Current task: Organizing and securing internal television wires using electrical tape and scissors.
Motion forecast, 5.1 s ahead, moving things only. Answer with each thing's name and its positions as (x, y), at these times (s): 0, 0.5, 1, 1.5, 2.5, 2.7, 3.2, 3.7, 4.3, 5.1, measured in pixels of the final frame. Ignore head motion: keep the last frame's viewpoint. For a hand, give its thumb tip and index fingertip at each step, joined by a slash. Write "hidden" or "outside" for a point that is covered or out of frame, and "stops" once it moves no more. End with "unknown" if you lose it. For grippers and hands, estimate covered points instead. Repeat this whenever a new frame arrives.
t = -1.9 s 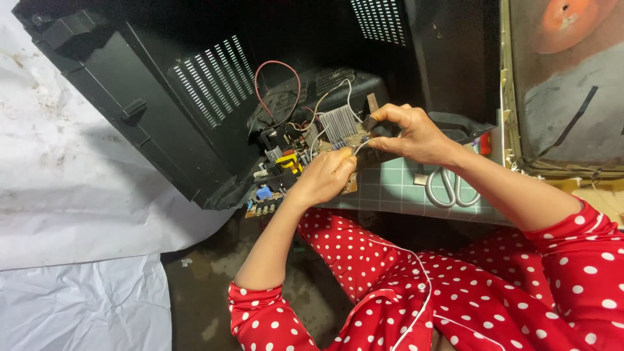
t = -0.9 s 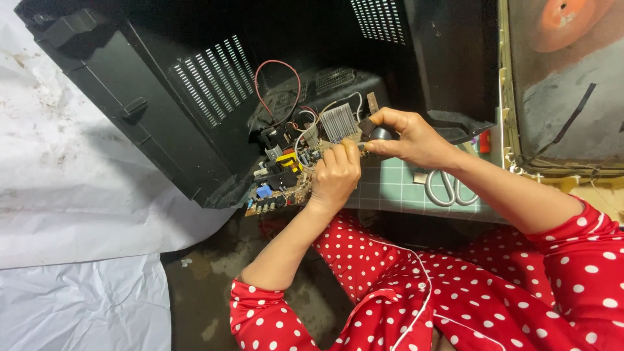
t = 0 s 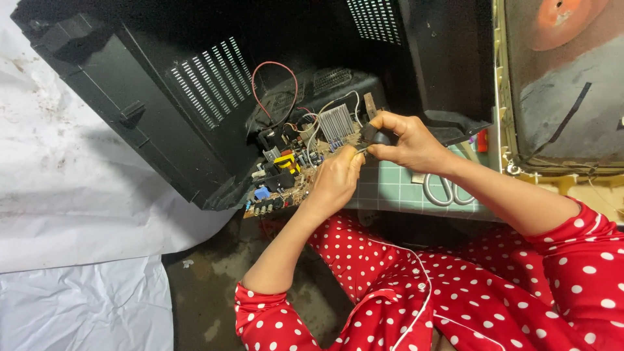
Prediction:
black electrical tape roll: (378, 137) (379, 139) (382, 139) (386, 138) (370, 142) (370, 144) (362, 128) (386, 140) (364, 164) (365, 167)
white television wire: (362, 150) (359, 155) (362, 154) (363, 152) (352, 155) (351, 156) (352, 154) (346, 144) (351, 147) (351, 148)
left hand: (360, 156)/(358, 164) (352, 161)/(357, 165) (356, 160)/(360, 153) (355, 158)/(360, 153) (344, 164)/(344, 163) (345, 165)/(345, 164) (345, 159)/(350, 158) (337, 153)/(343, 153) (343, 152)/(349, 152) (349, 156)/(350, 159)
right hand: (368, 153)/(366, 139) (372, 152)/(368, 138) (373, 150)/(371, 137) (375, 148)/(375, 134) (364, 157)/(357, 138) (360, 156)/(356, 139) (361, 149)/(356, 142) (373, 154)/(375, 135) (352, 151)/(356, 160) (353, 156)/(358, 165)

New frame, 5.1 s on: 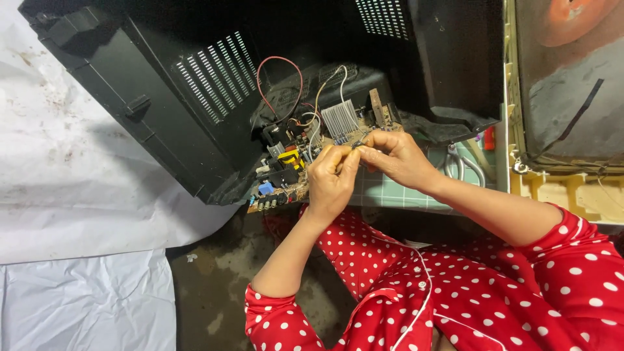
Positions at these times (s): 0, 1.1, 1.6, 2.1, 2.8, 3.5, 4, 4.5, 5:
black electrical tape roll: (371, 164) (369, 166) (368, 166) (369, 164) (364, 157) (362, 138) (361, 148) (359, 152) (374, 166)
white television wire: (357, 144) (352, 149) (352, 150) (351, 148) (349, 145) (345, 132) (347, 127) (348, 129) (352, 138)
left hand: (355, 152)/(355, 156) (351, 150)/(352, 156) (346, 150)/(350, 153) (353, 152)/(349, 141) (345, 147)/(346, 148) (343, 138)/(346, 139) (341, 132)/(339, 129) (342, 134)/(337, 130) (345, 141)/(343, 140)
right hand: (358, 152)/(363, 162) (355, 154)/(350, 142) (353, 145)/(354, 144) (355, 141)/(355, 140) (354, 140)/(345, 127) (356, 148)/(367, 127) (360, 152)/(363, 132) (358, 161)/(368, 142) (372, 176)/(374, 151)

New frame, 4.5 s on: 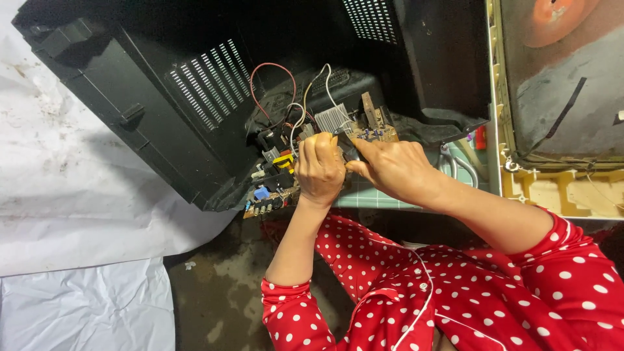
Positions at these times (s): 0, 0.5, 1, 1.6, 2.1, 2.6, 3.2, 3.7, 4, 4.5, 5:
black electrical tape roll: (352, 154) (367, 168) (364, 182) (365, 180) (359, 177) (353, 173) (360, 176) (361, 170) (361, 179) stops
white television wire: (340, 132) (344, 141) (346, 159) (350, 159) (351, 158) (347, 159) (350, 162) (351, 156) (351, 157) (350, 154) (351, 161)
left hand: (334, 137)/(329, 132) (337, 144)/(336, 143) (342, 162)/(341, 163) (345, 163)/(345, 163) (348, 162)/(345, 155) (341, 162)/(341, 164) (344, 171)/(346, 177) (350, 163)/(345, 154) (349, 160)/(346, 154) (348, 158)/(346, 153) (349, 166)/(347, 163)
right hand: (351, 163)/(361, 144) (365, 178)/(367, 153) (356, 164)/(344, 142) (358, 156)/(361, 154) (358, 155)/(361, 153) (356, 157)/(353, 152) (360, 158)/(355, 155) (358, 150)/(360, 150) (358, 152)/(360, 149) (359, 149)/(354, 145) (354, 156)/(353, 153)

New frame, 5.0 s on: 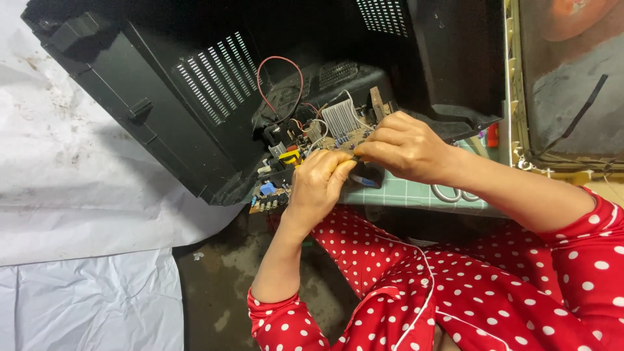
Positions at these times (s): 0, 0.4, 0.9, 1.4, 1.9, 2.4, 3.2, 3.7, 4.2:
left hand: (353, 162)/(351, 159) (354, 154)/(351, 148) (350, 163)/(353, 168) (352, 158)/(353, 155) (345, 153)/(349, 147) (347, 159)/(352, 159) (341, 148)/(345, 145) (340, 155)/(348, 160) (352, 154)/(350, 145)
right hand: (358, 152)/(357, 149) (361, 144)/(363, 143) (358, 153)/(356, 153) (364, 145)/(362, 145) stops

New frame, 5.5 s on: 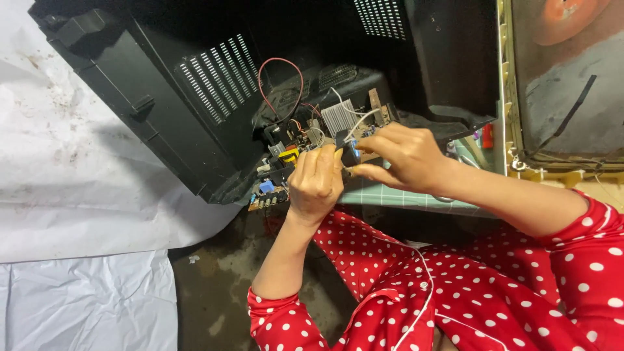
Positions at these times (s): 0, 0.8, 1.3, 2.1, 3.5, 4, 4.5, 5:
black electrical tape roll: (351, 154) (367, 159) (354, 171) (367, 168) (353, 157) (345, 120) (331, 118) (354, 141)
white television wire: (346, 139) (344, 146) (348, 146) (351, 159) (370, 169) (366, 164) (355, 163) (339, 148)
left hand: (340, 148)/(334, 144) (343, 150)/(342, 147) (343, 151)/(343, 152) (352, 162)/(346, 161) (367, 172)/(365, 170) (366, 169)/(361, 167) (352, 167)/(350, 166) (337, 157)/(335, 146)
right hand: (354, 166)/(362, 147) (357, 152)/(373, 158) (359, 156)/(360, 138) (355, 151)/(357, 148) (356, 166)/(343, 153) (345, 126)/(336, 100) (339, 133)/(324, 93) (372, 163)/(356, 119)

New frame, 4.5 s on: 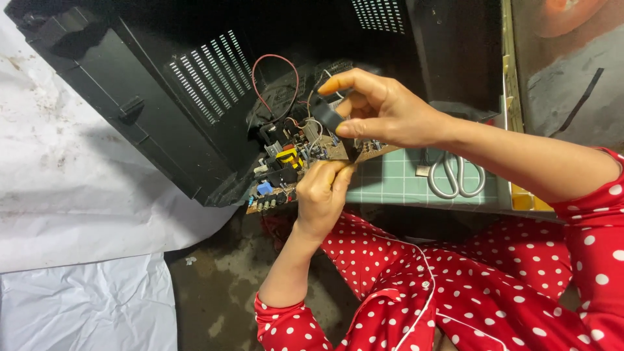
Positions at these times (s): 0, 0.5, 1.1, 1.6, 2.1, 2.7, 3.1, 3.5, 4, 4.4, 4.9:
black electrical tape roll: (329, 117) (352, 140) (376, 160) (369, 154) (355, 150) (369, 181) (373, 182) (341, 151) (328, 133) (323, 124) (326, 129)
white television wire: (354, 162) (337, 147) (334, 148) (335, 146) (333, 147) (354, 164) (360, 166) (363, 164) (354, 162) (350, 159) (338, 152)
left hand: (351, 166)/(348, 166) (335, 156)/(332, 145) (329, 157)/(335, 154) (331, 163)/(339, 157) (332, 154)/(334, 158) (353, 168)/(353, 170) (356, 170)/(356, 172) (360, 170)/(358, 169) (354, 164)/(351, 165) (350, 163)/(344, 165) (344, 157)/(339, 155)
right hand: (336, 132)/(320, 92) (371, 162)/(354, 118) (388, 168)/(371, 145) (388, 165)/(369, 173) (381, 161)/(372, 165) (354, 149)/(346, 159) (354, 169)/(347, 164) (343, 166)/(339, 151) (331, 135)/(322, 109) (327, 128)/(312, 93) (340, 146)/(323, 105)

